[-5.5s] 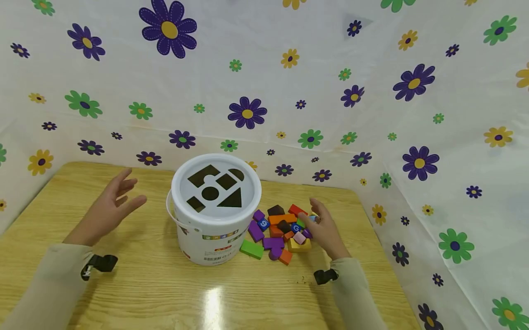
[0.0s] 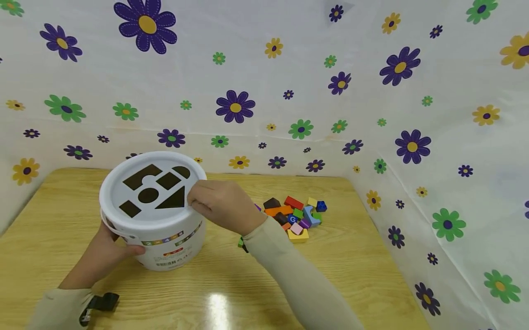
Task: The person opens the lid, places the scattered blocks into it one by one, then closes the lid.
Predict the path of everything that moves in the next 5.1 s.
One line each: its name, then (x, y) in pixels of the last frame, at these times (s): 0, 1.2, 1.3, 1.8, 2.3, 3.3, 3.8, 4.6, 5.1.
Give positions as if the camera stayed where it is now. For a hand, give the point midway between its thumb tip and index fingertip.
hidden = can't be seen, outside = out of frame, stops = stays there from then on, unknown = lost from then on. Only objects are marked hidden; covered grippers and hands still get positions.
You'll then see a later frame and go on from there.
white shape-sorter lid: (153, 189) (148, 190) (149, 190) (149, 190) (148, 189) (149, 190) (149, 189) (177, 177) (251, 178)
right hand: (191, 203) (181, 217) (181, 216) (181, 218) (182, 217) (176, 220) (178, 217) (206, 209) (263, 210)

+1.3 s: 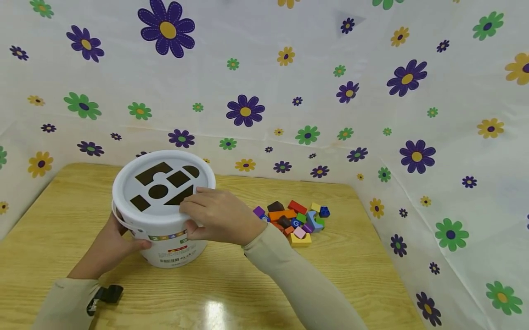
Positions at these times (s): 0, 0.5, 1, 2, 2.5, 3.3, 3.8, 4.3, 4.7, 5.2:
white shape-sorter lid: (164, 187) (164, 187) (163, 186) (164, 187) (164, 186) (191, 175) (259, 180) (305, 182) (330, 186) (337, 194)
right hand: (192, 214) (191, 216) (193, 215) (187, 217) (188, 215) (216, 208) (269, 211) (307, 205) (328, 203) (334, 206)

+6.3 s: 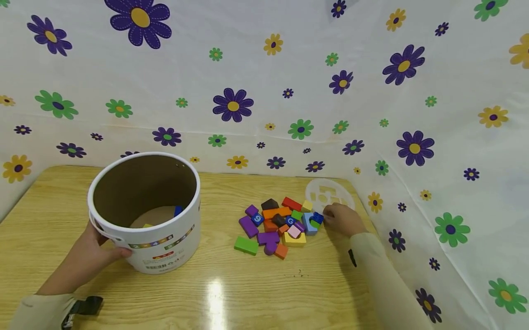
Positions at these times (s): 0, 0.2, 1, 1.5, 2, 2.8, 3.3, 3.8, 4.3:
dark blue cube block: (317, 218) (317, 222) (318, 224) (318, 224) (319, 225) (321, 220) (302, 206) (278, 196) (260, 191)
left hand: (134, 221) (133, 220) (123, 213) (127, 214) (126, 212) (125, 219) (125, 221) (127, 220) (136, 224)
right hand: (323, 216) (322, 218) (322, 221) (320, 224) (320, 226) (322, 220) (303, 206) (281, 196) (265, 189)

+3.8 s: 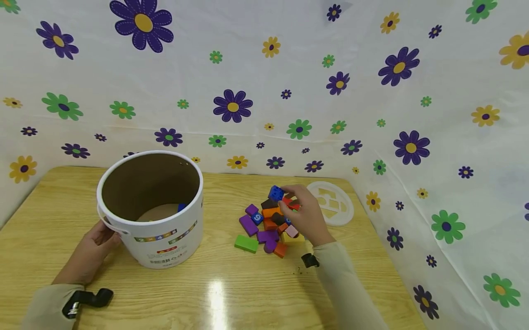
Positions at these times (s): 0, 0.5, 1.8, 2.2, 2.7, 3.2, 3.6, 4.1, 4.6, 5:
dark blue cube block: (276, 193) (259, 187) (184, 183) hidden hidden hidden hidden hidden hidden hidden
left hand: (130, 219) (139, 222) stops
right hand: (280, 195) (264, 188) (197, 183) (220, 192) (286, 200) (316, 222) (316, 229) (314, 224) (314, 228) (317, 228)

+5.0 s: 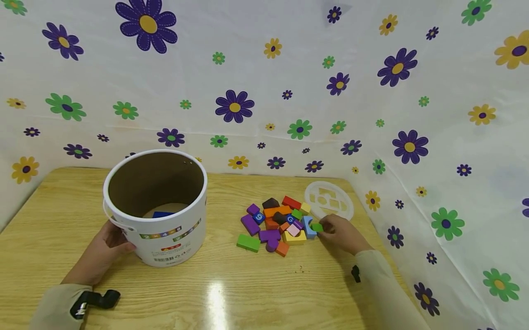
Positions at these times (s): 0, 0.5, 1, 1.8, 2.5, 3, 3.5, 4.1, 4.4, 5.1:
small green block: (317, 227) (317, 206) (276, 185) (214, 174) (182, 183) (182, 185) (175, 191) hidden hidden hidden
right hand: (318, 228) (317, 207) (278, 186) (222, 174) (192, 183) (191, 183) (185, 184) (238, 190) (290, 203) (309, 220)

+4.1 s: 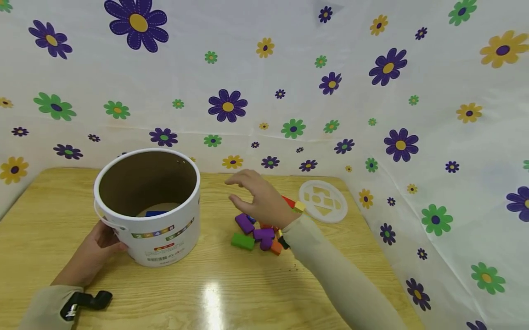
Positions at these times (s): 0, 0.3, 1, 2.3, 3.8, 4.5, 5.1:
light blue arch block: (301, 227) (301, 227) (305, 226) (312, 230) (297, 196) (283, 187) (267, 182)
right hand: (231, 190) (284, 202) (303, 219) (317, 232) (302, 199) (287, 194) (272, 187)

